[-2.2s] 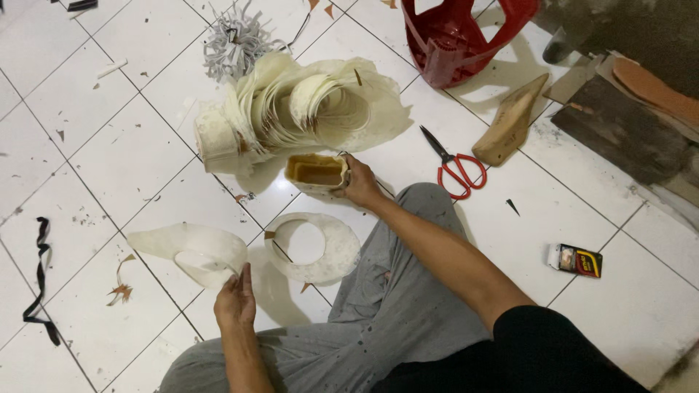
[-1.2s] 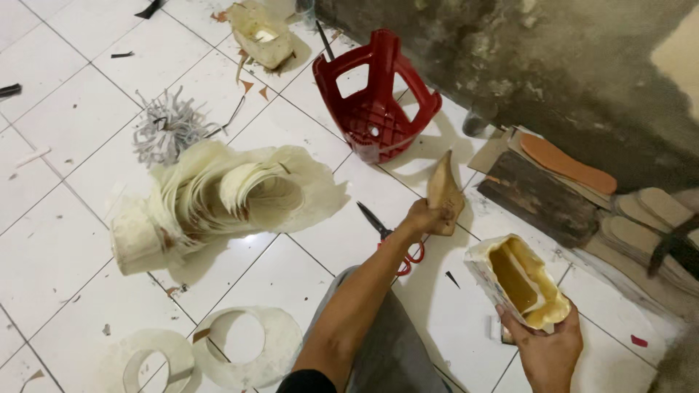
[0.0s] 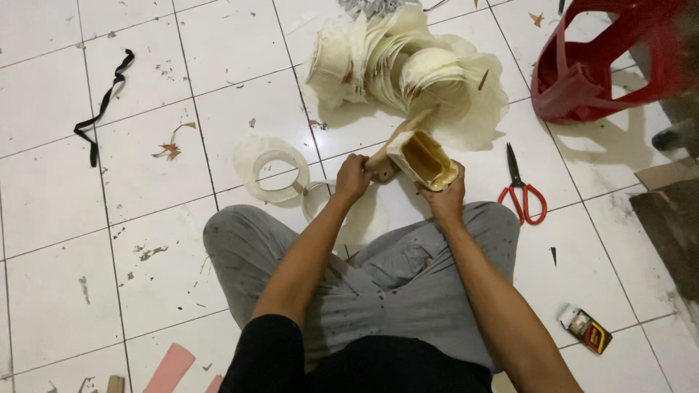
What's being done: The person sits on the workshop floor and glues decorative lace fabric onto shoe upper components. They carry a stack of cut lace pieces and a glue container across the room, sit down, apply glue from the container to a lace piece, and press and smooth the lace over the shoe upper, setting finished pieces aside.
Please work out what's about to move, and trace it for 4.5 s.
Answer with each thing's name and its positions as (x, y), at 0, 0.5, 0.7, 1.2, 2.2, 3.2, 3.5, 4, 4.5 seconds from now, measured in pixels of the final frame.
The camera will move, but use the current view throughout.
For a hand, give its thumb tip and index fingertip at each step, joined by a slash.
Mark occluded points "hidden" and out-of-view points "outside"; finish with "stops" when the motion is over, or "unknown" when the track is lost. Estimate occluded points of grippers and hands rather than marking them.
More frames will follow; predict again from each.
open plastic glue container: (422, 159) (425, 163) (433, 169) (427, 167) (463, 177) (442, 174) (425, 166) (431, 168) (434, 170)
wooden shoe last: (393, 147) (395, 143) (404, 142) (395, 140) (400, 140) (375, 156) (367, 153) (371, 156) (374, 159)
cream lace shoe upper: (344, 212) (344, 212) (344, 212) (344, 212) (344, 212) (344, 212) (344, 212) (344, 212) (350, 232)
left hand: (374, 173)/(366, 160) (381, 179)/(371, 163) (390, 171)/(383, 161) (378, 173)/(376, 157) (382, 172)/(375, 152) (328, 167)/(334, 155) (326, 155)/(335, 140) (327, 163)/(321, 138) (326, 201)/(326, 194)
right hand: (415, 183)/(445, 161) (425, 191)/(451, 167) (440, 197)/(464, 177) (421, 189)/(447, 168) (434, 197)/(467, 185) (421, 195)/(451, 179) (408, 189)/(438, 165) (403, 195)/(447, 168) (414, 201)/(450, 181)

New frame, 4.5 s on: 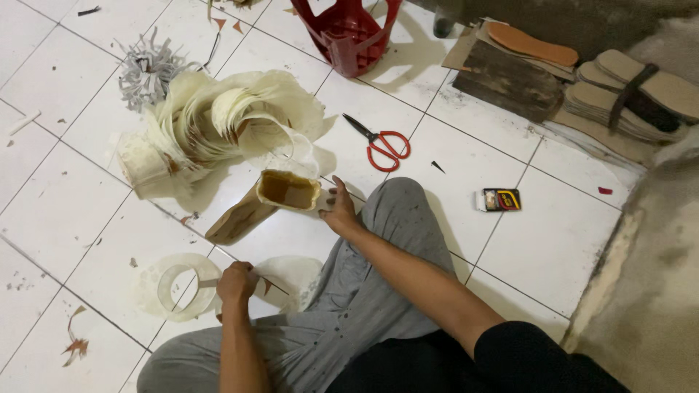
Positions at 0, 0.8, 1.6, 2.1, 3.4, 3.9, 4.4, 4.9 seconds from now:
cream lace shoe upper: (282, 285) (343, 273) (342, 294) (340, 289) (339, 279) (340, 280) (338, 280) (347, 276)
black-handled cobbler's hammer: (638, 103) (638, 103) (638, 103) (637, 103) (515, 180) (500, 189) (497, 203) (485, 199)
left hand: (254, 271)/(251, 265) (249, 301)/(281, 281) (363, 301)/(365, 298) (368, 302)/(368, 295) (370, 273)/(374, 270) (370, 274)/(372, 271) (369, 274)/(370, 269) (374, 273)/(376, 272)
right hand: (321, 212)/(333, 176) (333, 256)/(323, 250) (620, 131)/(631, 118) (632, 122)/(648, 110) (522, 180)/(491, 180) (490, 187)/(474, 182) (469, 202)/(482, 190) (468, 199)/(477, 194)

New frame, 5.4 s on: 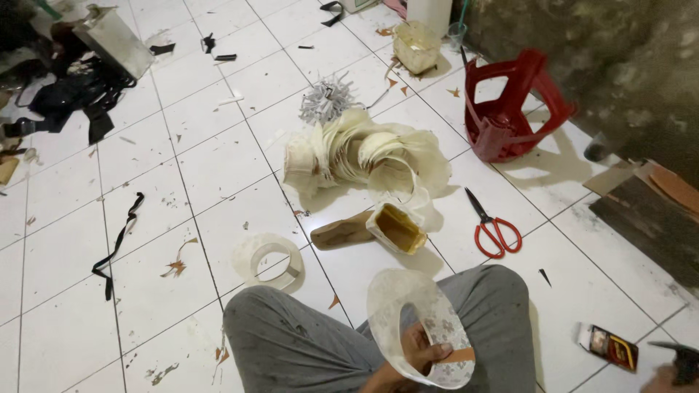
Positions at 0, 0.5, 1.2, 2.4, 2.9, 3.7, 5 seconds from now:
open plastic glue container: (396, 229) (396, 229) (396, 229) (392, 229) (393, 220) (380, 216) (380, 216)
cream lace shoe upper: (419, 327) (358, 306) (309, 311) (316, 314) (315, 309) (316, 296) (331, 322)
black-handled cobbler's hammer: (684, 360) (676, 374) outside stops
left hand: (445, 347)/(447, 329) (401, 318)/(395, 291) (352, 291)/(342, 273) (341, 292)/(334, 279) (339, 290)/(332, 278) (342, 290)/(334, 274) (341, 307)/(335, 293)
right hand: (662, 343)/(673, 347) (647, 324)/(669, 323) (439, 283)/(438, 263) (395, 256)/(437, 218) (405, 244)/(438, 204) (420, 241)/(429, 202) (430, 225)/(412, 209)

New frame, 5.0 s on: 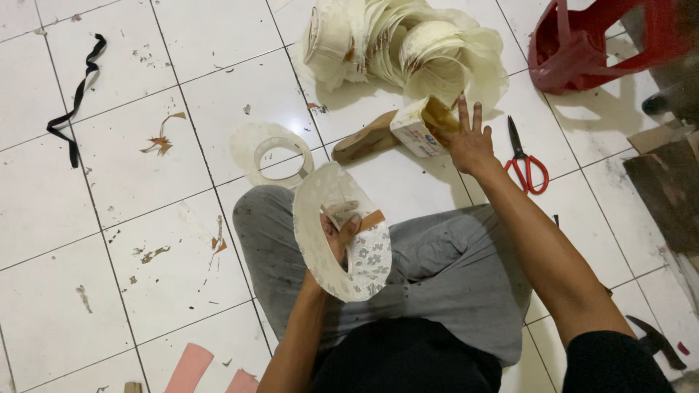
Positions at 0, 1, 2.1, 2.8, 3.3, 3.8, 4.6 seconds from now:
cream lace shoe upper: (342, 231) (376, 213) (368, 239) (312, 197) (286, 256) (357, 245) (362, 242)
left hand: (357, 218)/(349, 202) (369, 195)/(381, 200) (360, 184)/(367, 186) (337, 177)/(322, 155) (323, 200)/(326, 194) (358, 170)/(364, 160) (342, 172)/(350, 153)
right hand: (455, 146)/(440, 123) (438, 213)/(412, 183) (446, 214)/(413, 205) (478, 180)/(455, 162) (462, 146)/(444, 136) (465, 182)/(445, 165) (446, 223)/(425, 219)

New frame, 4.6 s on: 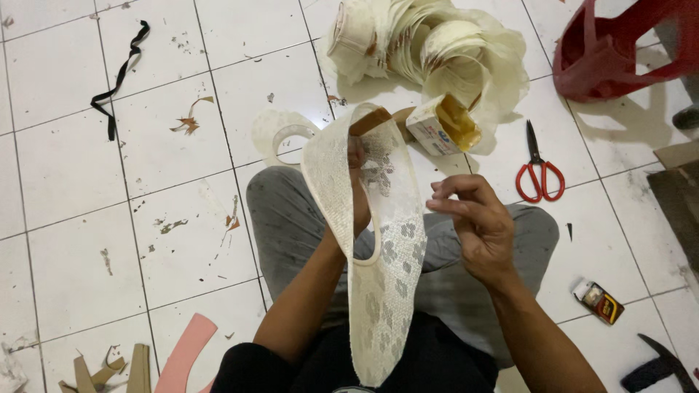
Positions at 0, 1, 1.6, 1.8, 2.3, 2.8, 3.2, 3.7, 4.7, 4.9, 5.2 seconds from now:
cream lace shoe upper: (369, 231) (372, 227) (360, 219) (367, 222) (338, 213) (334, 203) (361, 209) (345, 207) (326, 244) (322, 232) (330, 231)
left hand: (355, 161)/(365, 144) (402, 196)/(417, 194) (386, 191)/(399, 196) (394, 189)/(409, 196) (368, 202)/(370, 184) (365, 200)/(372, 191) (394, 202)/(402, 192) (379, 198)/(390, 186) (362, 209)/(363, 193) (361, 206)/(362, 189) (371, 206)/(375, 188)
right hand: (452, 216)/(430, 208) (449, 192)/(424, 164) (462, 195)/(428, 180) (463, 196)/(430, 176) (493, 162)/(474, 131) (480, 156)/(464, 148) (481, 181)/(420, 171) (502, 194)/(423, 189) (484, 160)/(463, 130) (473, 155)/(460, 136) (479, 159)/(461, 152)

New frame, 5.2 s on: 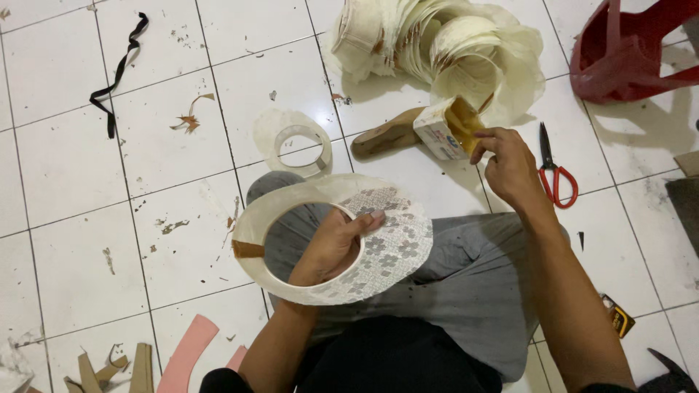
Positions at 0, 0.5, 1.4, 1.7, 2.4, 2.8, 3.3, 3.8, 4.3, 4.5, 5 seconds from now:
cream lace shoe upper: (332, 239) (352, 248) (336, 243) (320, 231) (331, 234) (334, 241) (337, 242) (329, 239) (315, 248) (317, 240) (367, 250)
left hand: (375, 214)/(380, 194) (395, 219)/(406, 202) (365, 201)/(378, 187) (363, 212)/(366, 191) (378, 217)/(380, 195) (381, 214)/(384, 197) (387, 214)/(394, 191) (364, 199)/(370, 185) (363, 233)/(366, 213) (366, 222)/(375, 215) (413, 220)/(422, 227)
right hand: (489, 163)/(471, 156) (509, 197)/(423, 202) (505, 238)/(436, 201) (486, 179)/(471, 155) (483, 151)/(466, 136) (482, 185)/(460, 168) (457, 215)/(427, 197) (473, 208)/(445, 202) (482, 150)/(460, 135) (492, 161)/(473, 148) (456, 214)/(433, 178)

